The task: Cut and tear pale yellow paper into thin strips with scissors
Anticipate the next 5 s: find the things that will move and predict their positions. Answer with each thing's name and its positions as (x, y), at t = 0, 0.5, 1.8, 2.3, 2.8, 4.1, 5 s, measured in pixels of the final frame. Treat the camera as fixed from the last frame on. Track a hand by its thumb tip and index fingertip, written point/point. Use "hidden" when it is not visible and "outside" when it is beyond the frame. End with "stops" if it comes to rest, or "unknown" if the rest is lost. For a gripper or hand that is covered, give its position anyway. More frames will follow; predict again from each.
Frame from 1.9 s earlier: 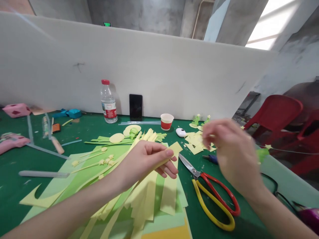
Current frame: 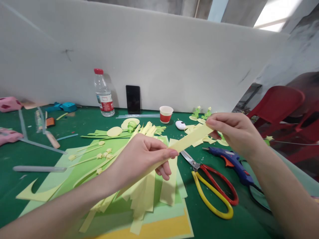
long pale yellow paper strip: (172, 151) (183, 142) (182, 161) (192, 184) (155, 195) (171, 162) (179, 183)
left hand: (181, 154)/(179, 167) (176, 152)/(174, 168) (166, 167)/(152, 200) (154, 142)/(163, 150) (181, 155)/(177, 176) (174, 161)/(168, 183) (178, 180)/(164, 202)
right hand: (205, 122)/(208, 134) (220, 113)/(223, 121) (200, 141)/(194, 125) (170, 158)/(179, 166) (180, 153)/(182, 159) (177, 158)/(176, 166) (181, 177)/(185, 183)

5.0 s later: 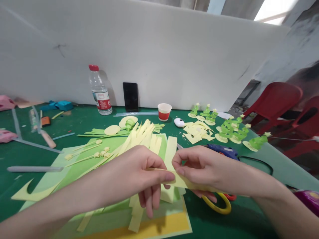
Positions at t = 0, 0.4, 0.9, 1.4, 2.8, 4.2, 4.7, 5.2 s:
long pale yellow paper strip: (177, 181) (184, 162) (179, 143) (167, 158) (198, 154) (172, 157) (182, 161) (180, 161)
left hand: (176, 178)/(161, 201) (157, 166)/(148, 176) (140, 139)/(126, 165) (161, 157)/(161, 158) (148, 132)/(146, 136) (169, 158)/(170, 168) (162, 155)/(160, 168) (150, 151)/(144, 165)
right hand: (179, 175)/(183, 181) (194, 160)/(201, 167) (224, 137)/(238, 149) (170, 158)/(171, 171) (203, 160)/(214, 177) (175, 155)/(173, 161) (187, 158)/(191, 165) (192, 159)/(200, 165)

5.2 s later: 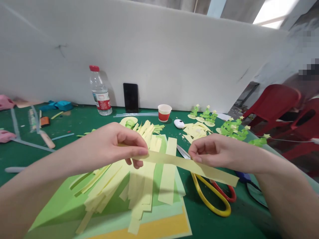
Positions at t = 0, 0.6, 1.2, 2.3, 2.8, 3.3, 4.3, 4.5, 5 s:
long pale yellow paper strip: (180, 163) (176, 181) (175, 184) (153, 146) (163, 130) (163, 142) (153, 164) (153, 165) (204, 110)
left hand: (150, 152)/(144, 166) (171, 172)/(163, 189) (167, 174)/(161, 190) (151, 143)/(141, 154) (161, 139)/(160, 146) (170, 148)/(156, 162) (171, 144)/(177, 168) (170, 145)/(170, 169) (157, 148)/(156, 149)
right hand: (192, 160)/(200, 167) (179, 173)/(180, 181) (177, 178)/(180, 186) (219, 186)/(230, 190) unknown

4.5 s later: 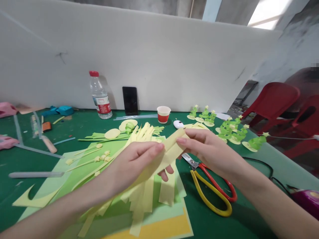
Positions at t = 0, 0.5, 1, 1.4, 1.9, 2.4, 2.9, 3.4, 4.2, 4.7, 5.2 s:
long pale yellow paper strip: (152, 167) (201, 111) (155, 149) (144, 159) (143, 172) (148, 170) (162, 171) (170, 176) (168, 170) (169, 173) (155, 161)
left hand: (168, 146)/(169, 169) (156, 150)/(156, 151) (164, 156)/(173, 134) (165, 156)/(171, 146) (169, 164)/(174, 166) (169, 167)/(166, 187) (170, 173)/(166, 193) (170, 172)/(169, 204) (169, 170)/(167, 197) (170, 167)/(170, 197) (161, 159)/(161, 180)
right hand: (172, 143)/(168, 148) (229, 95)/(234, 105) (177, 145)/(171, 161) (172, 157)/(179, 157) (176, 162)/(176, 168) (184, 152)/(187, 171) (177, 158)/(177, 163) (179, 170)/(179, 177) (181, 162)/(179, 165) (176, 170)/(176, 175) (191, 145)/(190, 147)

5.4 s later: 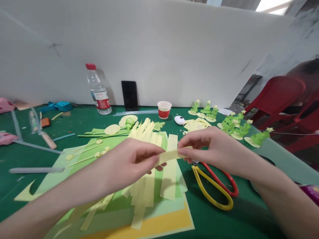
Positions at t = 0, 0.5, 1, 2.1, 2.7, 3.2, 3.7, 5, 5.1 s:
long pale yellow paper strip: (160, 159) (164, 162) (160, 162) (168, 160) (165, 166) (165, 149) (168, 162) (172, 157) (172, 159)
left hand: (164, 158)/(170, 167) (161, 162)/(163, 177) (157, 162)/(156, 177) (162, 157)/(164, 164) (171, 163)/(175, 170) (153, 145)/(155, 151) (172, 159)/(175, 163) (168, 156)/(165, 170) (169, 157)/(166, 173)
right hand: (179, 153)/(178, 160) (175, 158)/(177, 167) (197, 149)/(202, 152) (188, 167)/(200, 179) (176, 171)/(189, 187) (178, 158)/(194, 177) (178, 168)/(194, 185) (172, 153)/(169, 159) (172, 156)/(170, 161)

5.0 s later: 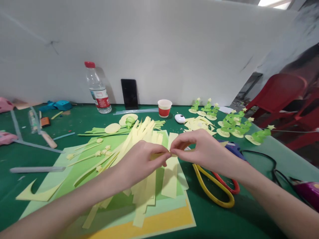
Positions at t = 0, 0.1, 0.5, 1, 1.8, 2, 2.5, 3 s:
long pale yellow paper strip: (173, 155) (173, 156) (174, 155) (173, 148) (169, 158) (170, 158) (173, 166) (174, 171)
left hand: (169, 154)/(166, 168) (170, 155)/(168, 171) (165, 153)/(158, 172) unknown
right hand: (173, 151)/(171, 157) (174, 153)/(171, 159) (181, 155)/(184, 161) (180, 140)/(177, 149) (179, 156)/(179, 167) (181, 156)/(181, 166) (179, 160)/(177, 168) (178, 169)/(182, 175)

